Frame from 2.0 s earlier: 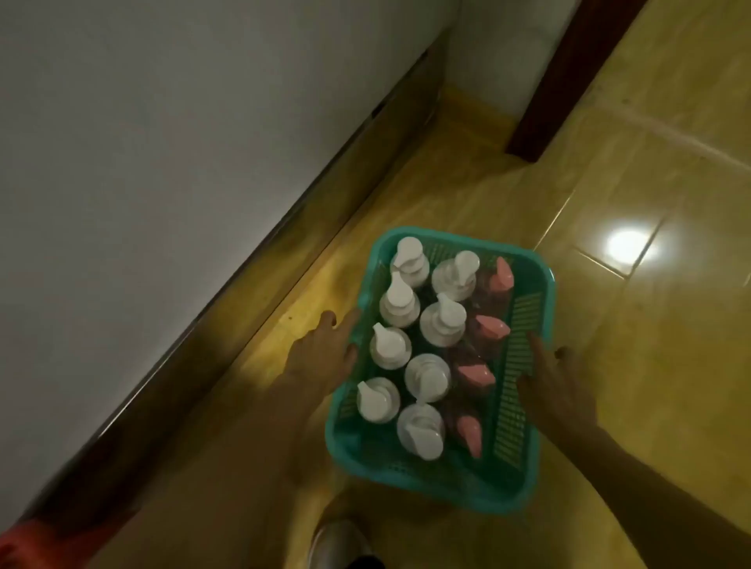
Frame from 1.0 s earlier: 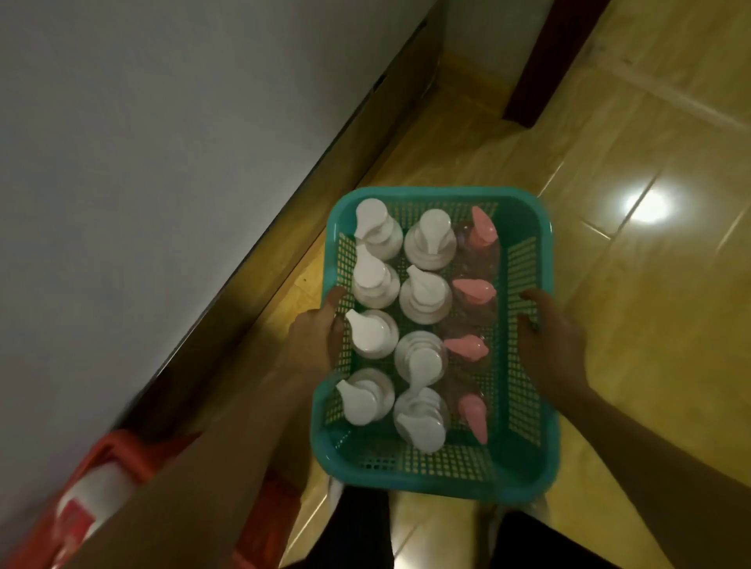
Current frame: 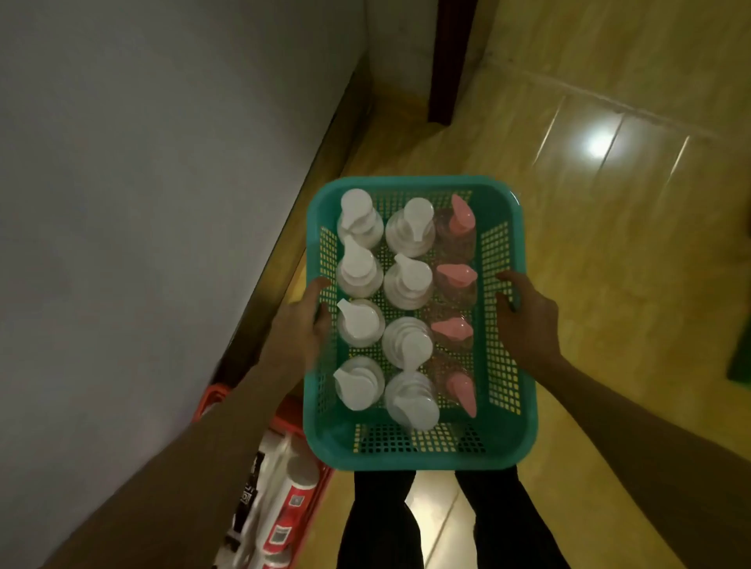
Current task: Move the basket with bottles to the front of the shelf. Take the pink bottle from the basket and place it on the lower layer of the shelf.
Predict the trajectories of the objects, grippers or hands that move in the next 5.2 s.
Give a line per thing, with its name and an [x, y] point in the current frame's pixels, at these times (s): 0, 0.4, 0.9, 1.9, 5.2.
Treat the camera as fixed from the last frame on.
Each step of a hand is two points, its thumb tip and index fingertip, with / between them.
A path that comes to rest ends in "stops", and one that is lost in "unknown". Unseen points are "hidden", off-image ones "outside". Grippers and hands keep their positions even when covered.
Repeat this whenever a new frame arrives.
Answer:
teal plastic basket: [420, 324] [476, 334] [686, 531] outside outside
pink pump bottle: [452, 331] [517, 354] outside outside outside
pink pump bottle: [456, 387] [499, 413] outside outside outside
pink pump bottle: [458, 225] [559, 244] outside outside outside
pink pump bottle: [455, 279] [538, 302] outside outside outside
white pump bottle with blue label: [408, 344] [455, 347] [658, 526] outside outside
white pump bottle with blue label: [412, 400] [433, 403] [596, 568] outside outside
left hand: [324, 303]/[326, 277] [390, 273]/[406, 245] [670, 446]/[689, 416] outside outside
right hand: [506, 296]/[501, 275] [585, 340]/[588, 315] outside outside outside

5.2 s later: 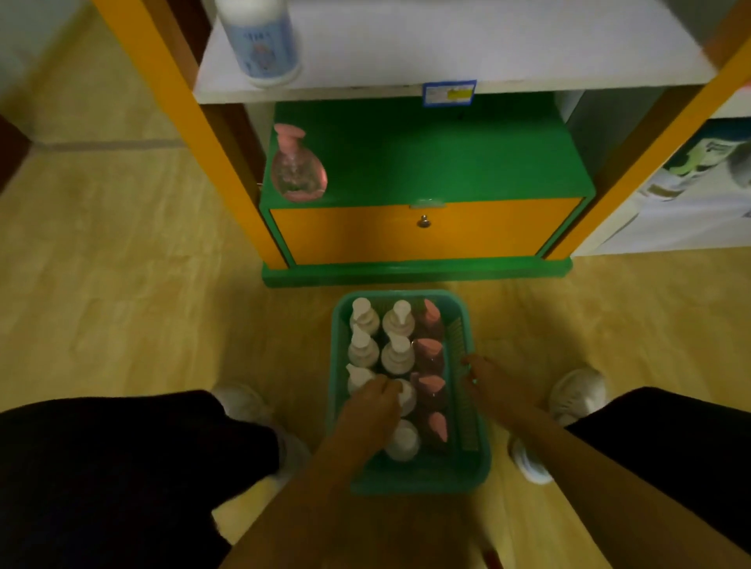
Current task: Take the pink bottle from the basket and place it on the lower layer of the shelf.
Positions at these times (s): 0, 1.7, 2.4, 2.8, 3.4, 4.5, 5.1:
pink pump bottle: [429, 387] [460, 341] [462, 208] [453, 209] [429, 226] [353, 158] [346, 160]
pink pump bottle: [435, 428] [454, 416] [372, 244] [364, 222] [349, 247] [302, 237] [306, 240]
left hand: [403, 395]/[405, 377] [472, 406]/[464, 392] [357, 185]/[362, 199] [371, 151]/[363, 187] [342, 179]/[359, 208] [281, 182]/[286, 215] [286, 182]/[287, 212]
right hand: [467, 374]/[465, 361] [461, 328]/[469, 328] [513, 150]/[484, 168] [478, 142]/[449, 184] [437, 165]/[414, 207] [350, 148]/[365, 133] [337, 147]/[361, 125]

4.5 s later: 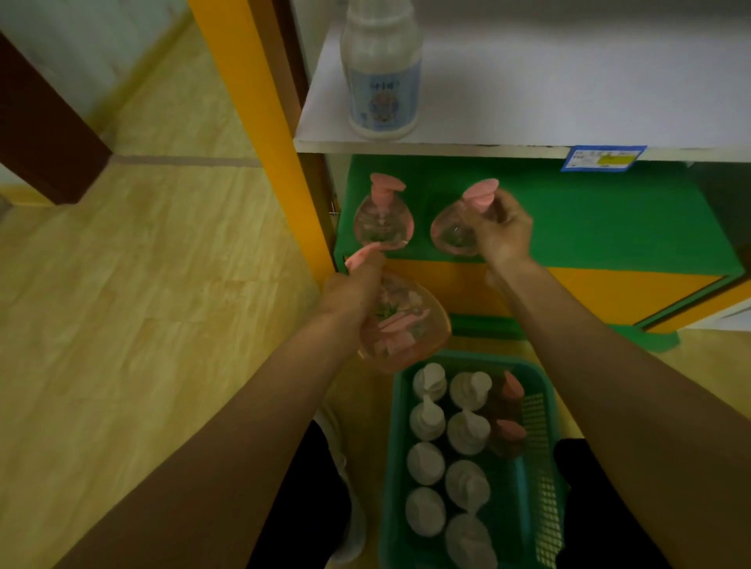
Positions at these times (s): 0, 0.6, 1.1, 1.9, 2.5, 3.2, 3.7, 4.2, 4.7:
pink pump bottle: [399, 314] [403, 317] [478, 315] [539, 322] [548, 233] [530, 220] [532, 220] [531, 230] [531, 230]
left hand: [381, 247]/[375, 278] [387, 248]/[376, 274] [486, 230]/[482, 252] [524, 267]/[509, 284] [478, 298]/[487, 302] [480, 302]/[488, 310] [480, 307]/[484, 313] [489, 323]/[491, 330] [501, 408]/[496, 401]
right hand: [458, 209]/[474, 190] [441, 204]/[468, 180] [525, 230]/[551, 206] [528, 341]/[538, 314] [538, 248]/[554, 224] [529, 244]/[539, 211] [533, 239]/[537, 204] [568, 252]/[592, 206] [581, 381]/[589, 359]

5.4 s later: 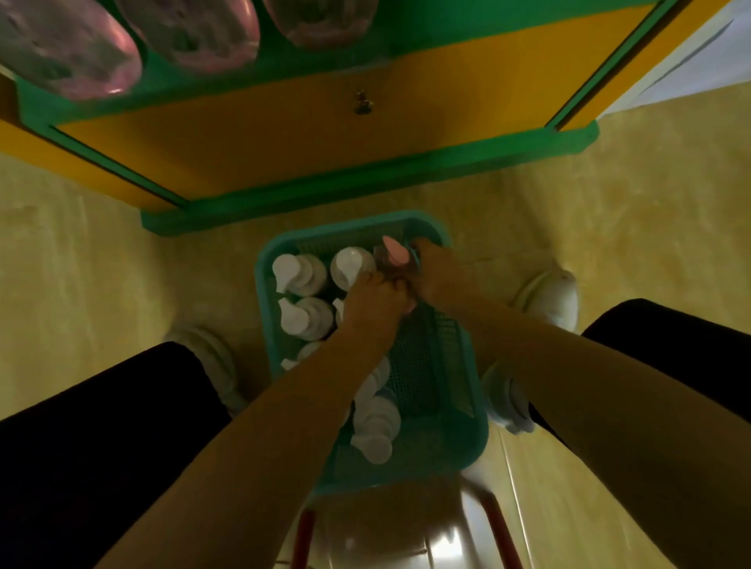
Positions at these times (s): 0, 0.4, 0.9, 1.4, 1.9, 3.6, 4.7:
pink pump bottle: [395, 256] [404, 253] [443, 239] [492, 183] [436, 155] outside outside
pink pump bottle: [408, 304] [411, 301] [435, 303] [308, 287] [207, 230] [264, 159] outside
left hand: [395, 306]/[391, 300] [400, 312]/[392, 304] [436, 305]/[412, 288] [308, 292]/[295, 218] [165, 112]/[200, 108] [239, 19]/[260, 52] [385, 62]/[386, 47]
right hand: [397, 259]/[406, 259] [398, 263]/[400, 255] [442, 244]/[451, 227] [523, 155]/[517, 108] [483, 59]/[441, 99] outside [628, 35]/outside

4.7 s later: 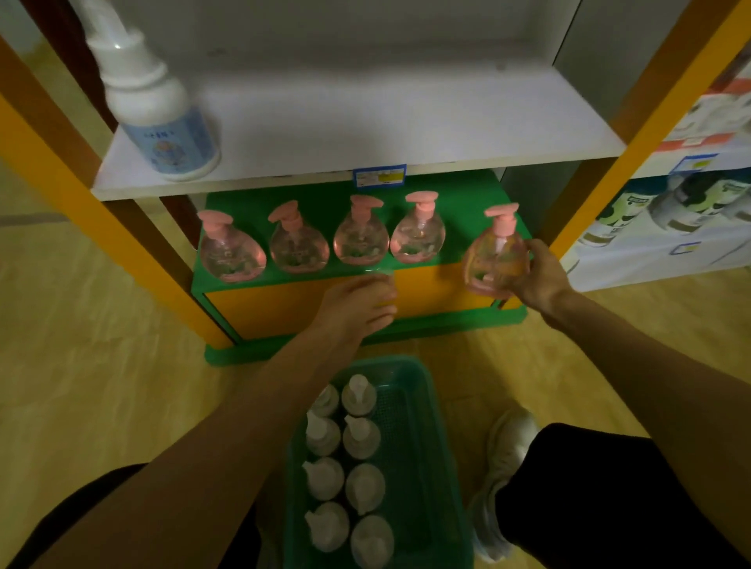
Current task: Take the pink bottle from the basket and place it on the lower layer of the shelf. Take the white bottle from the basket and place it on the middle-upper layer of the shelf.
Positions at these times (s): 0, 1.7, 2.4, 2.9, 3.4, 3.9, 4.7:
pink pump bottle: [496, 255] [474, 222] stops
white pump bottle with blue label: [365, 487] [365, 487] [365, 487] [362, 488] [371, 478] [398, 385] [426, 292]
white pump bottle with blue label: [372, 541] [372, 541] [372, 541] [387, 557] [384, 544] [365, 470] [337, 357]
left hand: [394, 286]/[394, 279] [395, 301]/[396, 303] [356, 545]/[355, 534] [382, 565]/[378, 515] [381, 545]/[382, 516] [359, 443]/[355, 429] [311, 257]/[340, 292]
right hand: [493, 276]/[510, 252] [485, 215]/[505, 197] [398, 484]/[386, 459] [369, 510]/[355, 469] [366, 488]/[373, 468] [400, 373]/[399, 354] [453, 213]/[423, 258]

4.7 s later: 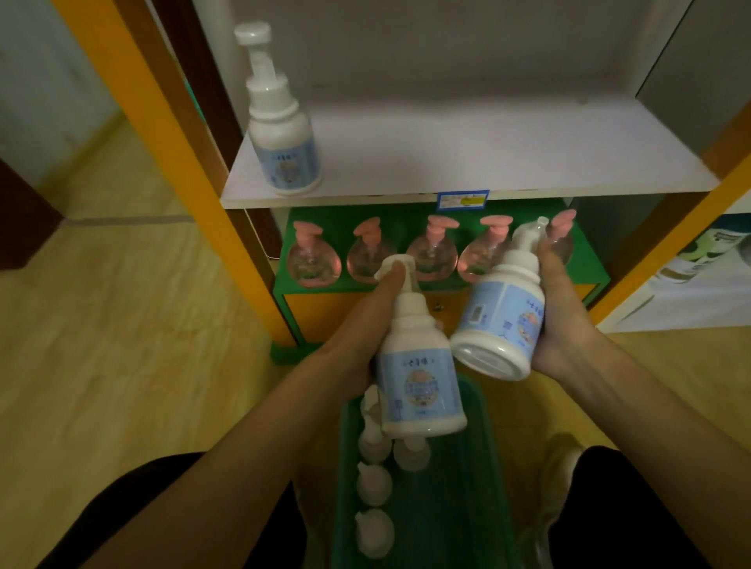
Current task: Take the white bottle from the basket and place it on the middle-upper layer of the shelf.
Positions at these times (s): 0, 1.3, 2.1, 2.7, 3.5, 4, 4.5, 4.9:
white pump bottle with blue label: [503, 310] [456, 247] [359, 128] stops
white pump bottle with blue label: [417, 361] [359, 309] [328, 289] [352, 294] [415, 300] [503, 191] [444, 112] [451, 119]
left hand: [406, 268]/[425, 302] [306, 230]/[335, 254] [246, 227]/[286, 247] [310, 204]/[333, 223] [393, 218]/[407, 232] [378, 224]/[400, 238] [367, 230]/[389, 243] [375, 239]/[397, 248]
right hand: [539, 237]/[506, 277] [469, 151]/[443, 209] [349, 69]/[347, 78] [386, 182]/[416, 151] [396, 323]/[407, 271] [472, 223]/[502, 171] [424, 150]/[447, 97] [437, 156]/[456, 105]

